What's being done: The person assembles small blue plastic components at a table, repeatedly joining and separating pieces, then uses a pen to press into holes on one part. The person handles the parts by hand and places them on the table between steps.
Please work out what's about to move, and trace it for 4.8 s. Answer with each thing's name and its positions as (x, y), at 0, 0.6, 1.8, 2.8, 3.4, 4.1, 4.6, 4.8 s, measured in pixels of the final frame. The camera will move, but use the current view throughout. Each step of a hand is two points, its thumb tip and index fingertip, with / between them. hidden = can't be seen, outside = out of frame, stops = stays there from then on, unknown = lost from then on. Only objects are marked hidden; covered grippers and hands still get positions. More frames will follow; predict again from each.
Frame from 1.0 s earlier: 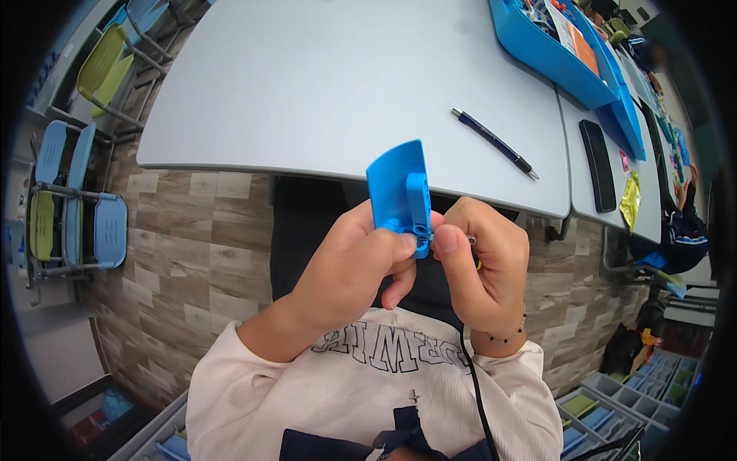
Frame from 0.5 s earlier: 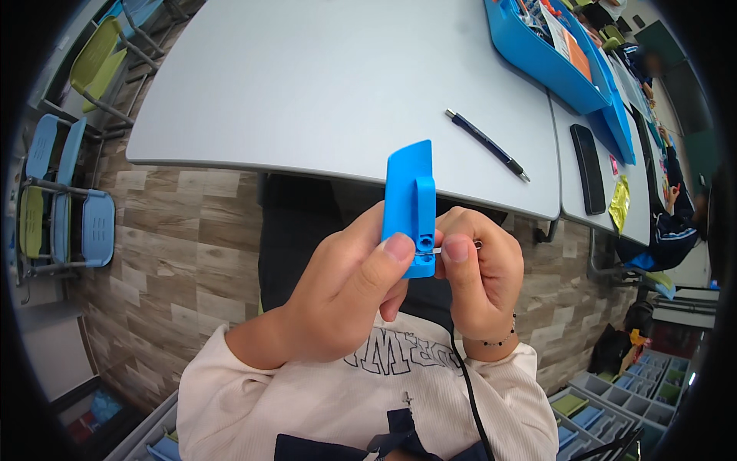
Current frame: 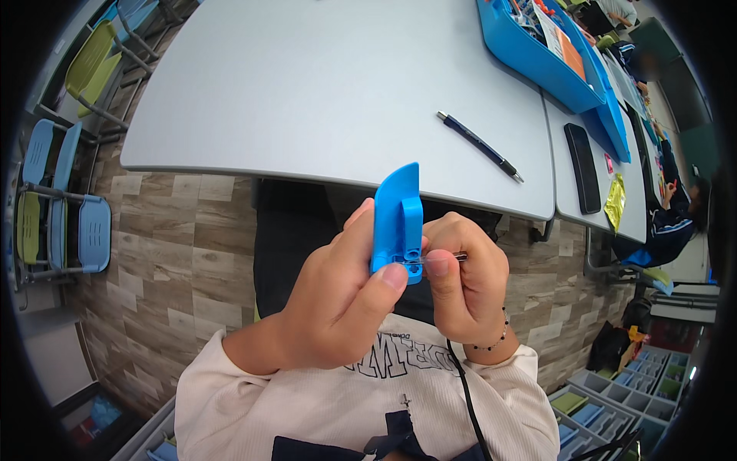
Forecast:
blue curved plastic panel piece: (398, 225) (358, 270) (387, 203) (374, 191) (379, 210) (383, 240) (382, 232) (370, 231)
small silver metal tool: (441, 258) (412, 261) (429, 221) (407, 226) (407, 249) (413, 269) hidden hidden
left hand: (392, 261)/(407, 236) (372, 261)/(364, 226) (402, 253)/(387, 209) (394, 250)/(379, 231) (386, 258)/(377, 241) (390, 272)/(368, 246) (368, 275)/(390, 273) (373, 279)/(387, 276)
right hand: (414, 256)/(424, 259) (388, 259)/(400, 252) (423, 216)/(416, 227) (406, 227)/(428, 236) (405, 262)/(433, 257) (406, 273)/(444, 278) (400, 297)/(424, 286) (391, 291)/(419, 283)

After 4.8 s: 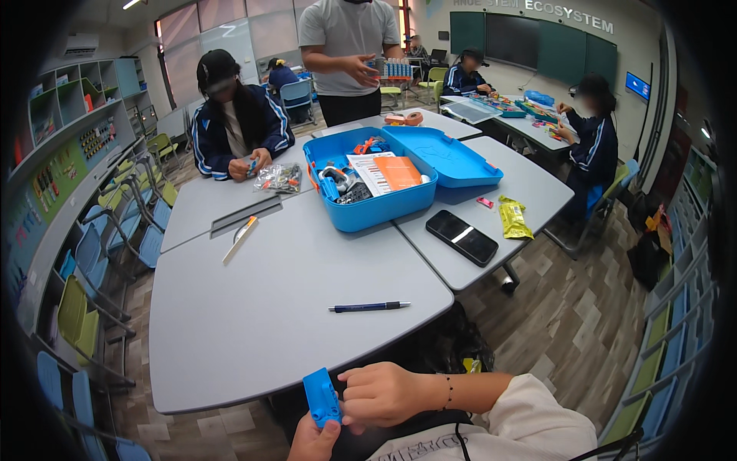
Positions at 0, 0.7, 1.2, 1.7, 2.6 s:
blue curved plastic panel piece: (322, 399) (332, 414) (355, 420) (320, 399) (326, 406)
small silver metal tool: hidden hidden hidden (382, 394) (366, 399)
left hand: (336, 421)/(355, 417) (341, 442)/(360, 442) (359, 440)/(376, 438) (344, 425)/(353, 410) (361, 427)/(330, 393)
right hand: (345, 422)/(361, 410) (351, 442)/(374, 428) (372, 450)/(388, 430) (380, 386)/(385, 393) (364, 396)/(369, 394)

